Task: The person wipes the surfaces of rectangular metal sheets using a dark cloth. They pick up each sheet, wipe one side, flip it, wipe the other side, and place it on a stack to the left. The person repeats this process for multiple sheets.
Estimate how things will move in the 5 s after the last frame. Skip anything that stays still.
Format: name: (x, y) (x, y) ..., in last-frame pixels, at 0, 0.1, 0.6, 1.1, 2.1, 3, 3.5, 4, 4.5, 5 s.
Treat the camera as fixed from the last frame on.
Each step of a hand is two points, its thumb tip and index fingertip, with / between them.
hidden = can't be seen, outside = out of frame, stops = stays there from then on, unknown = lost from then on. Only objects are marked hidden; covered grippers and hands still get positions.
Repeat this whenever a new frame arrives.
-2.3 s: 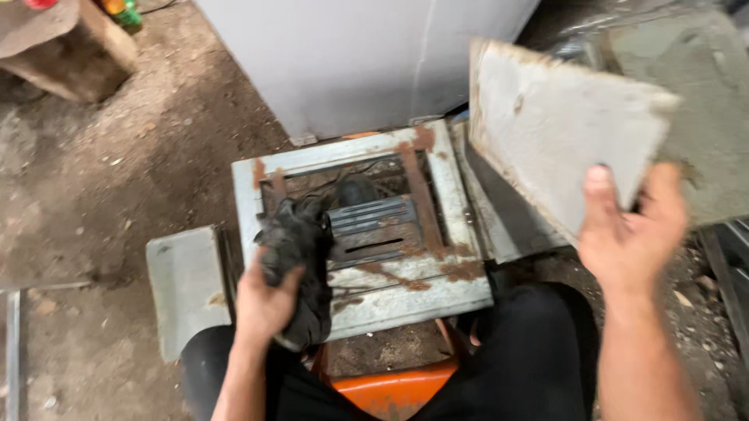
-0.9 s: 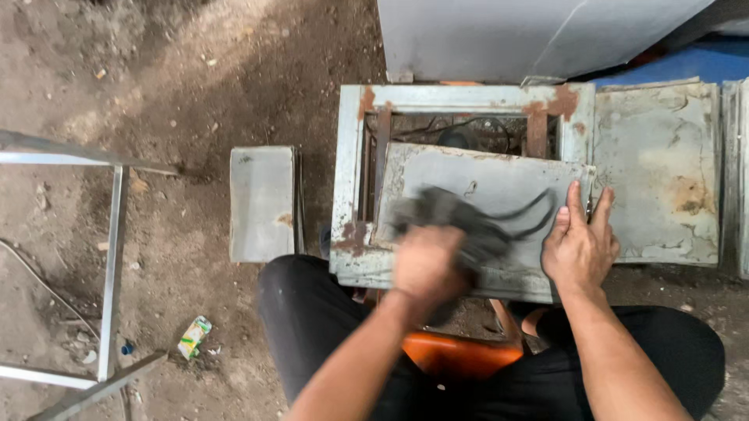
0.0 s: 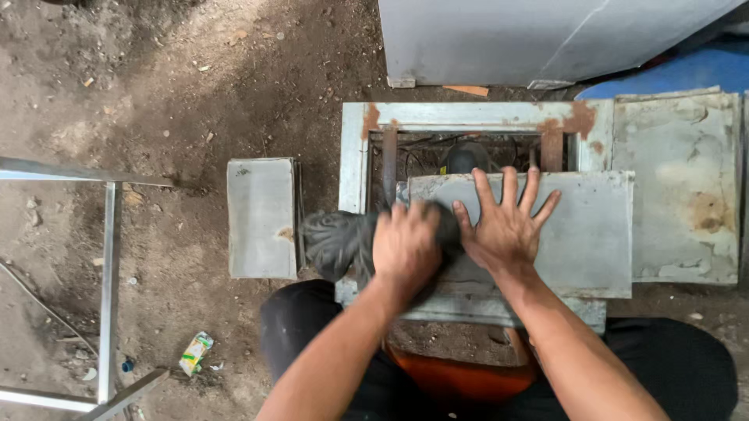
dark cloth: (363, 243) (365, 228) (365, 225) (356, 242) (363, 252) (361, 264) (395, 215) (401, 240) (409, 250) (426, 244)
metal sheet with rust-browned end: (515, 234) (514, 234) (518, 227) (515, 226) (516, 222) (524, 214) (524, 203) (521, 209) (520, 208) (511, 208)
left hand: (428, 238)/(428, 221) (430, 202)/(426, 182) (423, 205)/(422, 193) (432, 250)/(425, 228) (425, 288)/(423, 272) (416, 272)/(395, 239) (460, 221)/(466, 208) (464, 274)/(472, 262) (472, 305)/(479, 289) (492, 316)/(498, 296)
right hand: (457, 205)/(478, 172) (460, 207)/(481, 170) (457, 204)/(480, 170) (454, 198)/(476, 170) (457, 193)/(476, 168) (503, 205)/(543, 162) (498, 203)/(542, 161) (496, 205)/(536, 163) (498, 204)/(534, 163) (524, 201)/(526, 167)

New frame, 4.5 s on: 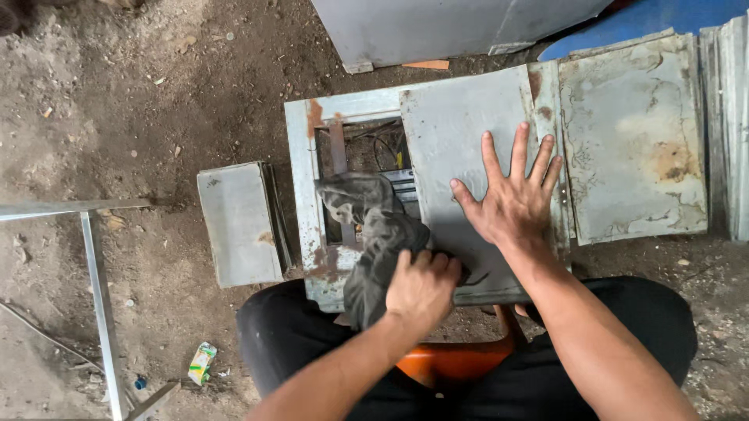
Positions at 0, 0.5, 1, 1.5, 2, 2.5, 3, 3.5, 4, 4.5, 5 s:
dark cloth: (377, 240) (393, 232) (387, 241) (409, 203) (408, 186) (394, 177) (330, 258) (343, 252) (343, 248) (338, 234) (369, 234)
metal sheet with rust-browned end: (477, 184) (470, 184) (482, 195) (486, 195) (500, 193) (502, 192) (512, 211) (512, 209) (512, 196) (529, 215) (524, 214)
left hand: (445, 286)/(451, 269) (465, 294)/(469, 274) (464, 225)/(438, 199) (476, 197)/(492, 185) (475, 187)/(480, 173) (448, 167)/(451, 158) (359, 264)/(350, 252) (401, 225)/(401, 212) (414, 248)/(421, 227) (413, 262)/(414, 227) (456, 224)/(465, 209)
right hand: (455, 182)/(487, 135) (481, 175)/(479, 140) (520, 186)/(546, 154) (526, 192)/(553, 165) (529, 192)/(553, 165) (531, 188)/(558, 162) (484, 172)/(502, 132) (443, 185)/(482, 143) (438, 198)/(461, 146) (498, 200)/(521, 151) (485, 208)/(516, 148)

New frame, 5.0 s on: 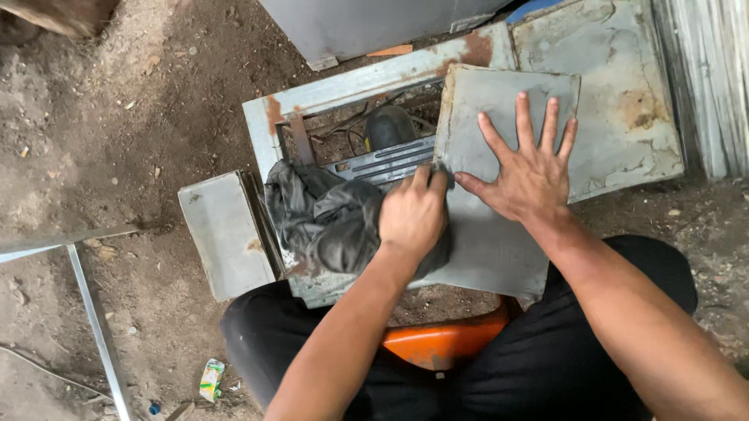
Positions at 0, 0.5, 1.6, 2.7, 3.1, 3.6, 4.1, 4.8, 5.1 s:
dark cloth: (345, 222) (344, 233) (364, 178) (372, 166) (341, 218) (181, 278) (314, 229) (457, 218) (338, 231)
metal sheet with rust-browned end: (497, 181) (502, 180) (495, 185) (495, 189) (492, 186) (467, 193) (426, 189) (424, 192) (430, 197)
left hand: (430, 200)/(437, 184) (432, 208)/(434, 198) (444, 107)/(447, 89) (473, 108)/(477, 96) (412, 261)/(405, 234) (173, 299)/(138, 281) (330, 254)/(317, 199) (522, 264)/(496, 216) (350, 232)/(327, 216)
right hand: (457, 181)/(481, 116) (456, 180)/(481, 117) (462, 183)/(479, 124) (485, 167)/(516, 116) (505, 151)/(593, 122) (415, 188)/(410, 177) (490, 157)/(523, 121) (492, 175)/(532, 118) (504, 165)/(530, 132)

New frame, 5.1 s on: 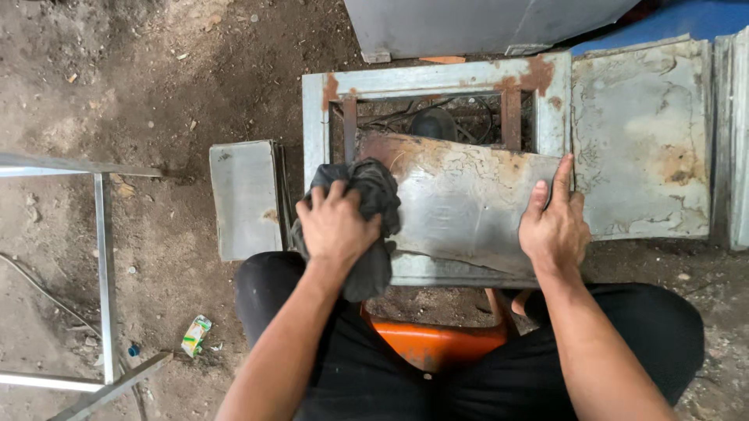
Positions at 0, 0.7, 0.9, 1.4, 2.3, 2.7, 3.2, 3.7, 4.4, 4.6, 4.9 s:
dark cloth: (365, 216) (437, 168) (489, 166) (470, 187) (362, 178) (460, 187) (441, 214) (318, 176) (429, 132) (462, 180) (340, 171)
metal sheet with rust-browned end: (459, 205) (453, 199) (444, 198) (447, 202) (475, 249) (494, 252) (486, 251) (457, 199) (475, 208) (462, 211) (455, 200)
left hand: (377, 220)/(358, 199) (485, 175)/(495, 154) (513, 182)/(517, 156) (511, 209)/(515, 179) (368, 211)/(356, 173) (502, 201)/(519, 166) (453, 259)/(464, 222) (324, 150)/(316, 123) (456, 161)/(465, 133) (471, 216)/(491, 189) (335, 149)/(326, 128)
right hand: (540, 189)/(571, 163) (535, 191)/(562, 164) (548, 190)/(571, 161) (539, 188)/(569, 147) (487, 236)/(524, 190) (519, 222)/(578, 207) (508, 224)/(557, 196) (467, 165)/(498, 127) (465, 246)/(513, 206) (476, 243)/(536, 208) (523, 227)/(597, 199)

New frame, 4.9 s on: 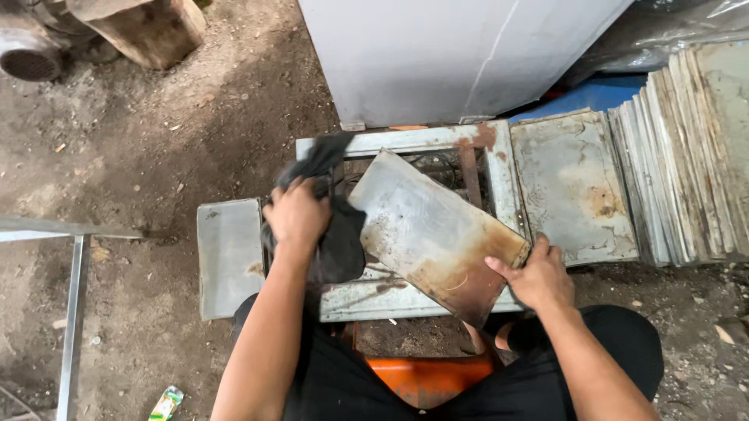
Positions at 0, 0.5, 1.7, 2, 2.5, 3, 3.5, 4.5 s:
dark cloth: (328, 222) (402, 285) (399, 306) (399, 306) (410, 287) (394, 283) (283, 238) (340, 222)
metal sheet with rust-browned end: (433, 237) (506, 173) (202, 270) (212, 261) (236, 249) stops
metal sheet with orange rust spot: (573, 189) (573, 189) (573, 189) (573, 189) (573, 189) (576, 191) (535, 168) (443, 232)
left hand: (326, 202)/(317, 185) (412, 251)/(398, 233) (213, 316)/(217, 313) (221, 299)/(214, 316) (405, 288)/(400, 244) (401, 328)/(401, 280) (274, 241)/(265, 228) (354, 243)/(344, 215)
right hand: (491, 262)/(547, 236) (610, 212)/(633, 213) (355, 276)/(351, 249) (377, 251)/(374, 225) (574, 223)/(584, 238) (587, 240)/(603, 257) (582, 246)/(590, 240) (503, 231)/(543, 220)

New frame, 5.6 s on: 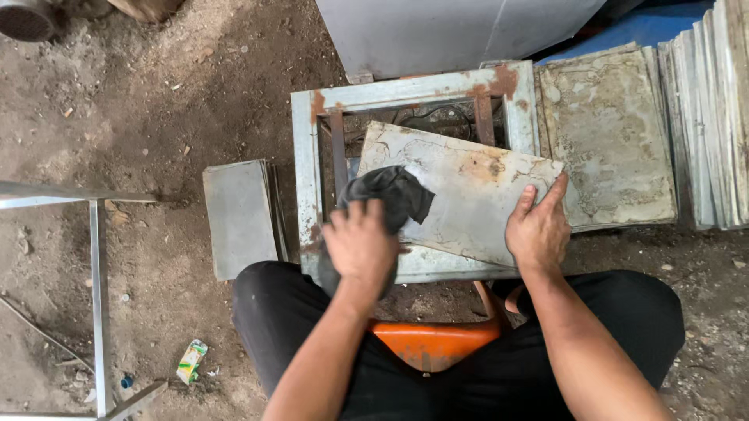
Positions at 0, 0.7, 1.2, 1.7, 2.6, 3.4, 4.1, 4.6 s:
dark cloth: (380, 210) (474, 206) (289, 181) (400, 267) (392, 229) (360, 270) (399, 209) (409, 232)
metal sheet with orange rust spot: (456, 196) (452, 195) (451, 216) (473, 210) (472, 208) (458, 186) stops
left hand: (395, 238)/(378, 213) (482, 239)/(484, 207) (281, 175)/(256, 155) (430, 320)/(435, 279) (409, 231)/(397, 212) (362, 292)/(354, 266) (417, 182)/(423, 170) (433, 214)/(445, 199)
right hand: (530, 191)/(571, 174) (531, 191)/(574, 174) (517, 168)/(548, 131) (429, 213)/(449, 167) (427, 211)/(435, 167) (420, 198)/(411, 152) (478, 190)/(496, 153) (480, 188)/(492, 152)

